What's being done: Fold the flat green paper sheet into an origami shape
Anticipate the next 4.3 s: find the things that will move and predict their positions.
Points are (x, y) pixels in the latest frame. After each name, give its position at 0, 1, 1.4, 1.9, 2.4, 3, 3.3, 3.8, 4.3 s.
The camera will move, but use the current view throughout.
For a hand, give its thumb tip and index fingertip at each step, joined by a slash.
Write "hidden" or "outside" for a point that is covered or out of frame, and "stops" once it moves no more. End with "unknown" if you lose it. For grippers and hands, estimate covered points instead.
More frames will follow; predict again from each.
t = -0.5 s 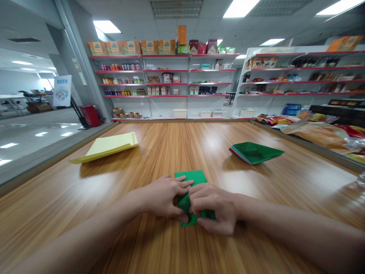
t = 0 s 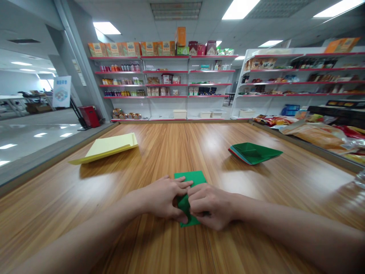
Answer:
folded green origami paper: (191, 196) (192, 197) (193, 196) (196, 194) (186, 185) (189, 195) (191, 194) (193, 194) (195, 197)
left hand: (187, 225)/(197, 202) (187, 227)/(198, 196) (188, 225)/(196, 190) (196, 224)/(193, 189) (199, 205)/(191, 185) (203, 222)/(193, 199) (203, 220)/(193, 183) (203, 219)/(194, 181) (205, 224)/(196, 183)
right hand: (200, 215)/(206, 220) (202, 204)/(209, 205) (204, 193)/(211, 194) (204, 173)/(205, 174) (194, 193)/(200, 188) (196, 195)/(205, 192) (196, 191)/(206, 190) (195, 179)/(204, 180) (198, 169)/(204, 172)

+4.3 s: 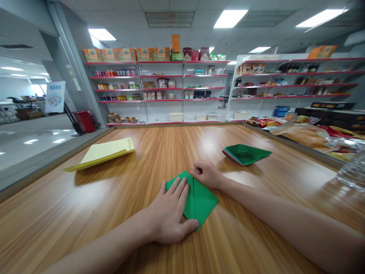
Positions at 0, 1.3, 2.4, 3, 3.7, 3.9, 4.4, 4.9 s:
folded green origami paper: (192, 199) (186, 195) (179, 186) (179, 186) (182, 193) stops
left hand: (201, 224)/(191, 185) (191, 206)/(187, 181) (185, 196)/(176, 177) (184, 197)/(177, 178) (190, 207)/(184, 184) stops
right hand: (194, 172)/(200, 174) (195, 202)/(205, 200) (190, 203)/(201, 203) (188, 201)/(199, 200) (193, 206)/(205, 204) (191, 199)/(203, 197) (192, 203)/(204, 201) (189, 192)/(200, 191)

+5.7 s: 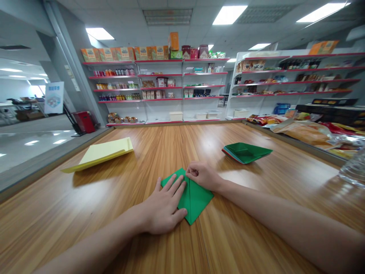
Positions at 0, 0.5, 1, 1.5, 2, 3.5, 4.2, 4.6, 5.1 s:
folded green origami paper: (187, 194) (188, 196) (189, 195) (189, 195) (189, 195) (182, 178) (181, 168) (183, 169) (180, 183)
right hand: (188, 174)/(194, 177) (191, 174)/(197, 173) (194, 166)/(197, 172) (193, 179)/(192, 181) (194, 186)/(194, 189) (188, 173)/(192, 157) (191, 169)/(194, 151) (193, 163)/(196, 156) (189, 174)/(186, 182)

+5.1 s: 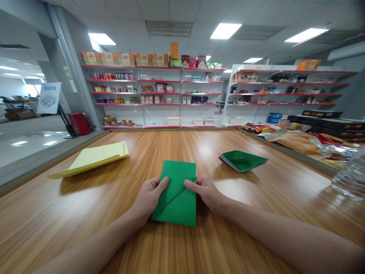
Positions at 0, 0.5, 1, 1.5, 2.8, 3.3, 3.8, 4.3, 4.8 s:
folded green origami paper: (176, 193) (174, 195) (180, 192) (179, 192) (176, 192) (177, 194) (182, 190) (184, 194) (187, 184)
left hand: (171, 179)/(176, 184) (168, 175)/(167, 193) (172, 185)/(169, 173) (177, 190)/(171, 172) (167, 177)/(165, 190) (166, 176)/(166, 191) (171, 187)/(171, 171) (179, 193)/(172, 170) (171, 179)/(168, 211)
right hand: (186, 182)/(182, 191) (188, 183)/(191, 198) (188, 178)/(185, 188) (187, 180)/(188, 193) (185, 183)/(180, 190) (188, 185)/(187, 200) (186, 183)/(179, 187) (185, 191)/(178, 181) (190, 183)/(182, 174)

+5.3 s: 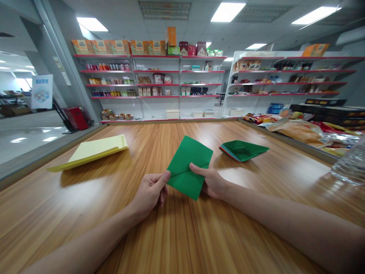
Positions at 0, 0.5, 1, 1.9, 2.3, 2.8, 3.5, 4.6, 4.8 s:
folded green origami paper: (189, 167) (177, 194) (176, 187) (179, 195) (182, 190) (183, 182) (164, 187) (178, 170) (179, 168)
left hand: (172, 173)/(168, 195) (172, 170)/(177, 175) (173, 172)/(176, 173) (160, 161)/(165, 175) (166, 166)/(165, 170) (174, 174)/(177, 179) (176, 186)/(182, 192) (165, 173)/(169, 173) (164, 172)/(164, 176)
right hand: (190, 164)/(184, 161) (185, 183)/(173, 176) (182, 184)/(178, 189) (183, 186)/(178, 190) (184, 181)/(180, 183) (186, 174)/(182, 177) (189, 169)/(186, 180) (190, 171)/(188, 166) (192, 170)/(190, 169)

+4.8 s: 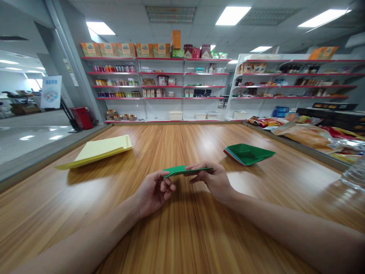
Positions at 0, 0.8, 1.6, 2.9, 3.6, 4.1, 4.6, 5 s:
folded green origami paper: (184, 170) (189, 166) (189, 170) (186, 166) (185, 176) (184, 171) (182, 163) (184, 163)
left hand: (169, 174)/(168, 178) (181, 175)/(184, 178) (184, 179)/(187, 178) (181, 177)/(183, 173) (185, 178)/(184, 179) (182, 175)/(183, 175) (178, 172)/(178, 173) (176, 171)/(178, 173)
right hand: (197, 173)/(195, 172) (198, 165)/(191, 164) (193, 173)/(188, 169) (197, 166)/(190, 168) (185, 180)/(186, 178) (191, 172)/(190, 173) (202, 159)/(192, 165) (204, 156)/(192, 163)

